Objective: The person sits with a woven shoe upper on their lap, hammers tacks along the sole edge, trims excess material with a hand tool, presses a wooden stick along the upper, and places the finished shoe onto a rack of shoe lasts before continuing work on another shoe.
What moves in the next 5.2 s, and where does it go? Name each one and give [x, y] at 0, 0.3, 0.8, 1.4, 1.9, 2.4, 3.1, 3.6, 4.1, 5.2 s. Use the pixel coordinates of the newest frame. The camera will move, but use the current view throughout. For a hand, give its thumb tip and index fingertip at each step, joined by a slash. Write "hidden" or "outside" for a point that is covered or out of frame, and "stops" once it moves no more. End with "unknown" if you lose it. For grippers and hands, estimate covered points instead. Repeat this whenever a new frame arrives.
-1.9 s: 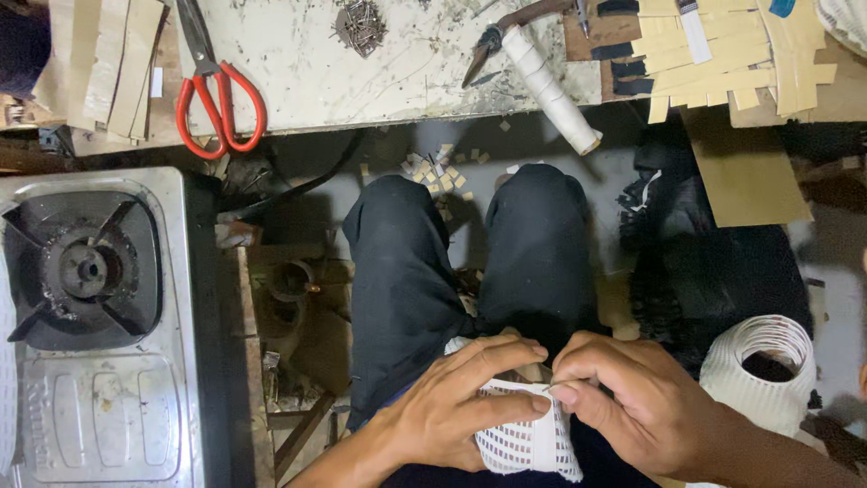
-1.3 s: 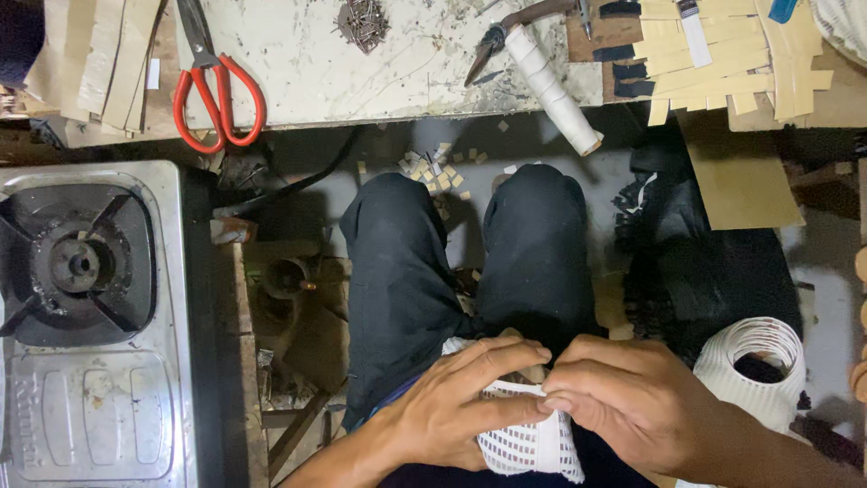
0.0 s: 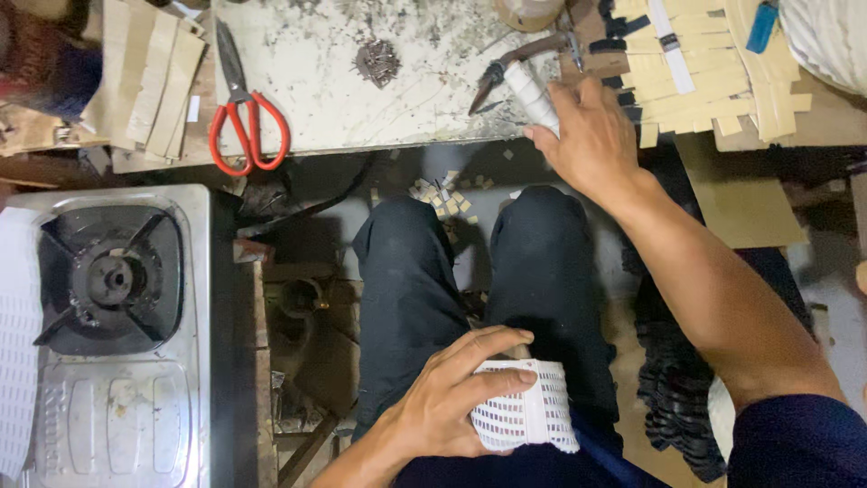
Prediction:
white woven shoe on a wooden last: [522, 403] [486, 348] [498, 348] [496, 352] [495, 355] [498, 356] [472, 268] [465, 302] [459, 301] [484, 268]
hammer with white wrapped handle: [532, 95] [563, 100] [648, 368] [619, 356] [619, 383] [607, 322] [548, 86] [561, 104] stops
left hand: [524, 440]/[525, 374] [486, 384]/[485, 320] [492, 384]/[500, 320] [488, 389]/[498, 326] [489, 389]/[498, 327] [490, 393]/[499, 329] [544, 319]/[586, 297] [378, 294]/[369, 272] [399, 293]/[398, 295] [399, 292]/[402, 293]
right hand: [533, 133]/[550, 87] [565, 157]/[579, 96] [640, 399]/[641, 349] [616, 409]/[614, 349] [609, 416]/[607, 368] [616, 369]/[621, 310] [565, 136]/[564, 96] [535, 371]/[553, 315] [535, 343]/[537, 312] [484, 325]/[486, 301]

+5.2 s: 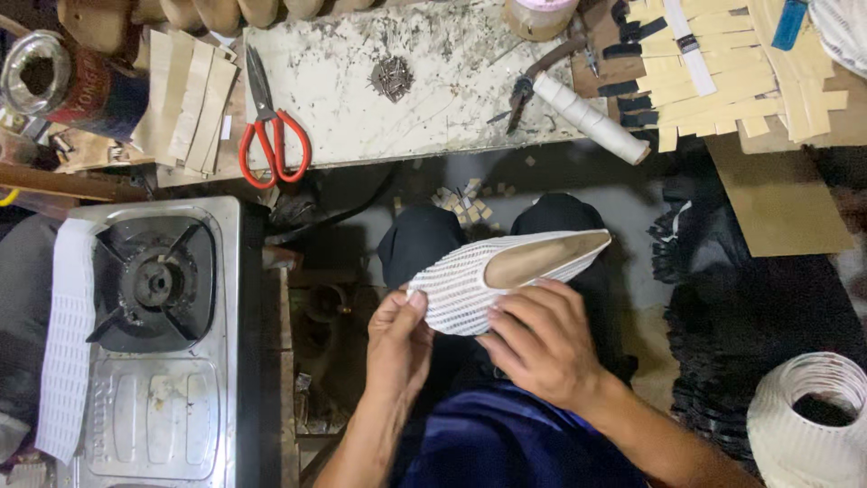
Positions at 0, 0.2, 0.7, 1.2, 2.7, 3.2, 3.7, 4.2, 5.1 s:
white woven shoe on a wooden last: [501, 275] [510, 269] [488, 333] [456, 301] [506, 325] [505, 339] [516, 348] [520, 357] [514, 350]
lasting pliers with white wrapped handles: [546, 392] [546, 392] [546, 392] [546, 392] [643, 368] [585, 353] [573, 350] [574, 341] [552, 355]
left hand: [417, 298]/[420, 300] [438, 309]/[440, 315] [473, 300]/[482, 254] [423, 251]/[432, 234] [499, 289]/[505, 259] [503, 307]/[508, 276] [515, 318]/[524, 282] [526, 327]/[535, 290] [513, 317]/[534, 290]
right hand: [501, 333]/[502, 308] [478, 310]/[480, 289] [485, 306]/[483, 278] [524, 358]/[529, 328] [636, 389]/[610, 332] [563, 366]/[554, 312] [576, 366]/[553, 326] [579, 348]/[595, 365] [563, 360]/[567, 352]

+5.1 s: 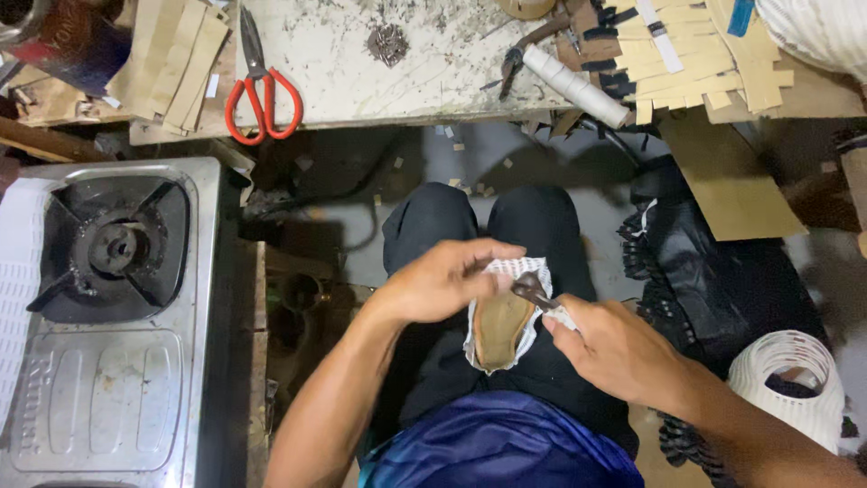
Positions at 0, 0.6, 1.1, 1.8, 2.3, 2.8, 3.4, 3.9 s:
white woven shoe on a wooden last: [504, 314] [494, 313] [486, 303] [491, 260] [462, 304] [485, 355] [492, 366] [494, 362]
lasting pliers with white wrapped handles: [546, 304] [524, 294] [514, 308] [566, 399] stops
left hand: [503, 281]/[523, 255] [480, 292]/[503, 245] [470, 281]/[484, 233] [399, 226]/[392, 183] [413, 287]/[425, 258] [453, 347]/[458, 301] [448, 334]/[449, 330] [444, 325]/[532, 331]
right hand: [552, 324]/[555, 319] [518, 306]/[531, 303] [518, 336]/[528, 334] [566, 303]/[537, 279] [506, 433]/[506, 327] [517, 335]/[512, 298] [546, 347]/[545, 342] [551, 329]/[543, 330]

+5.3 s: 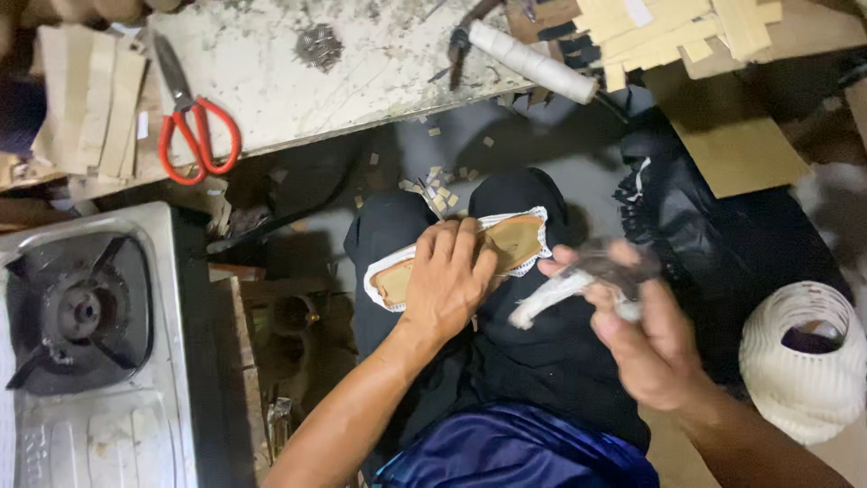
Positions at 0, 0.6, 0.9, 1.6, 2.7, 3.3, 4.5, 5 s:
white woven shoe on a wooden last: [458, 259] [461, 259] [459, 261] [455, 256] [458, 250] [445, 264] [456, 213] [452, 214]
lasting pliers with white wrapped handles: [596, 275] [556, 261] [537, 260] [535, 233] [528, 249] [568, 247] [452, 299] [442, 287]
left hand: [493, 273]/[485, 245] [496, 271]/[493, 250] [494, 272]/[499, 241] [496, 263]/[494, 240] [495, 271]/[491, 238] [525, 257]/[518, 206] [414, 285]/[405, 261] [413, 277]/[410, 243]
right hand: [592, 314]/[591, 242] [550, 285]/[534, 263] [551, 267]/[538, 268] [550, 245]/[562, 252] [531, 261]/[532, 259] [564, 259]/[553, 263] [463, 300]/[452, 271] [469, 296]/[469, 278]

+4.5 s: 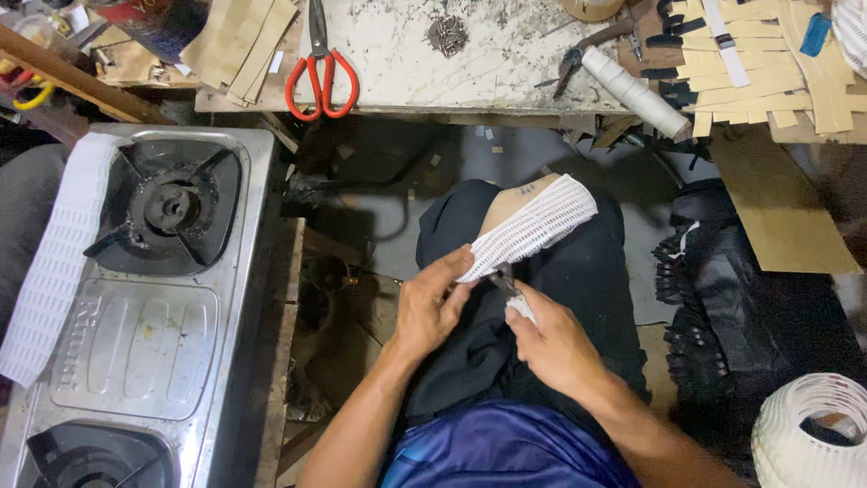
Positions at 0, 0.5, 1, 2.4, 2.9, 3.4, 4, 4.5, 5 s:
white woven shoe on a wooden last: [526, 226] [524, 225] [533, 228] [527, 228] [505, 289] [550, 311] [562, 324] [553, 325] [560, 329]
lasting pliers with white wrapped handles: [515, 298] [505, 287] [519, 291] [562, 315] [591, 275] [596, 302] [613, 288] [604, 304] [628, 313]
left hand: [468, 283]/[466, 258] [472, 274]/[478, 243] [481, 269]/[493, 234] [468, 268]/[480, 226] [467, 279]/[460, 217] [559, 292]/[549, 236] [588, 303]/[578, 240] [570, 287]/[578, 250] [583, 304]/[579, 251]
right hand: [510, 309]/[503, 281] [515, 308]/[518, 292] [519, 307]/[510, 288] [521, 299]/[522, 289] [581, 293]/[572, 298] [600, 329]/[585, 302] [651, 327]/[615, 276] [617, 335]/[610, 285] [629, 333]/[612, 305]

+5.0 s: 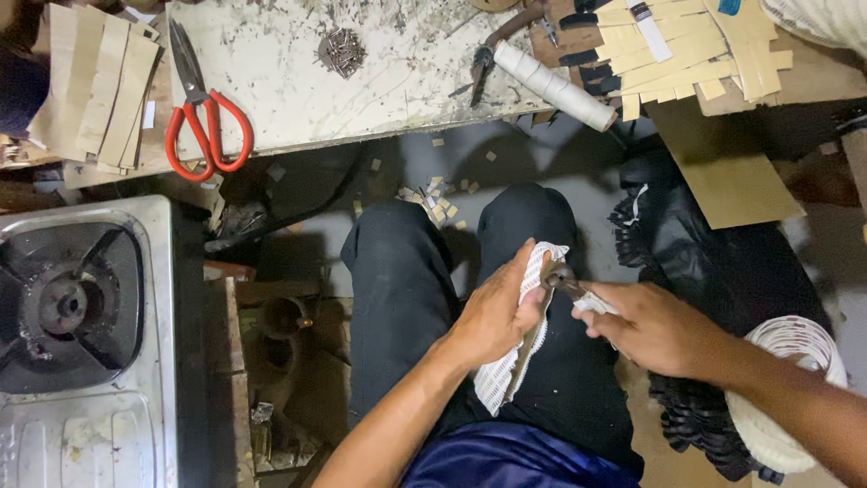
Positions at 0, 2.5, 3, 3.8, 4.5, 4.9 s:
white woven shoe on a wooden last: [519, 327] [472, 292] [495, 341] [499, 347] stops
lasting pliers with white wrapped handles: [583, 297] [524, 251] [537, 297] [551, 302] [557, 314] [549, 308]
left hand: [537, 297]/[525, 242] [485, 260]/[480, 197] [512, 306]/[494, 243] [517, 299]/[504, 254] [522, 296]/[509, 251] [516, 292]/[517, 250]
right hand: [586, 318]/[567, 290] [515, 262]/[507, 228] [572, 323]/[532, 276] [570, 331]/[543, 286] [559, 335]/[550, 286] [556, 339]/[551, 280]

